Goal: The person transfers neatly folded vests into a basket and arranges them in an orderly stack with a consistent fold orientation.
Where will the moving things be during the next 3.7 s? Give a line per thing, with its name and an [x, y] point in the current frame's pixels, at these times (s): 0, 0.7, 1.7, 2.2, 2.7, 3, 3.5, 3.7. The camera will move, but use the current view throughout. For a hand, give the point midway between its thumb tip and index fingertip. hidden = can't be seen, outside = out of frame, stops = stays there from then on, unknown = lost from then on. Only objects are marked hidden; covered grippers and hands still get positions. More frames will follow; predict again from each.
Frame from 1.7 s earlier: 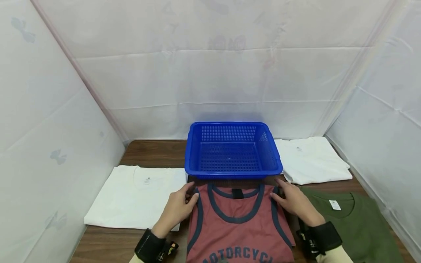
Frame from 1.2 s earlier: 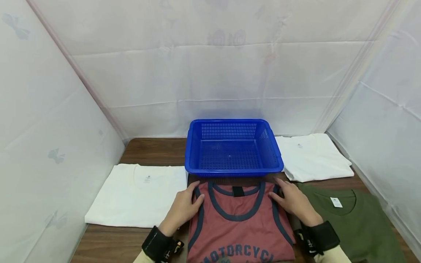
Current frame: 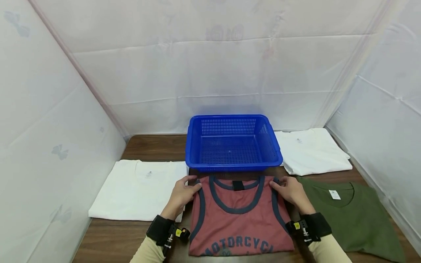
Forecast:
red vest with navy trim: [240, 216] [240, 216] [239, 214] [239, 214] [238, 212] [237, 209] [236, 194] [236, 184]
left hand: [193, 181] [200, 189] [197, 187] [198, 188] [196, 186] [194, 182] [190, 168] [188, 159]
right hand: [271, 184] [267, 184] [266, 192] [265, 184] [270, 182] [272, 179] [274, 167] [272, 156]

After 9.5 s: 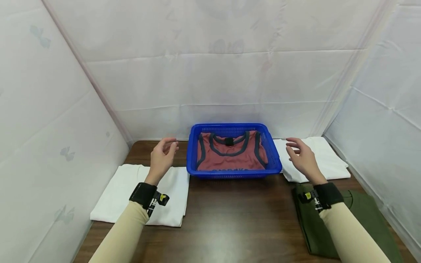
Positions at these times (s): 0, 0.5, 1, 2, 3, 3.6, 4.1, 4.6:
folded white shirt: [143, 195] [143, 195] [143, 195] hidden [153, 209] [153, 205] [156, 211] [158, 217]
left hand: [171, 141] [162, 160] [167, 182] unknown
right hand: [283, 142] [291, 154] [292, 164] [284, 170] [261, 183] [246, 182] [240, 182] [240, 182]

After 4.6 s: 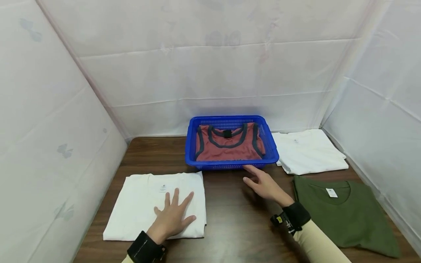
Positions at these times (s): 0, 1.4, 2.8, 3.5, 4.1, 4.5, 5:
folded white shirt: [158, 205] [196, 203] [202, 203] [214, 202] [220, 202] stops
left hand: [188, 206] [226, 204] [230, 201] [201, 186] [181, 185] [176, 184] [180, 186]
right hand: [238, 172] [239, 186] [235, 198] [246, 194] [253, 193] [252, 190] [250, 184]

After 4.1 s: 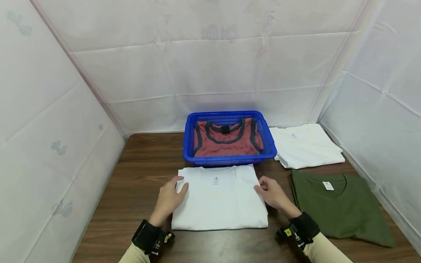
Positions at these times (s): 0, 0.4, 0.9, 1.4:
right hand: [252, 188] [250, 185] [248, 179] [251, 180]

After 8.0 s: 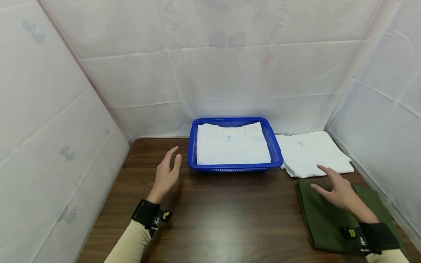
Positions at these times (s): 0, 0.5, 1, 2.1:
folded olive green shirt: [348, 218] [348, 218] [348, 218] [314, 211]
left hand: [173, 151] [169, 158] [168, 161] [179, 170]
right hand: [311, 177] [326, 190] [323, 193] [288, 189]

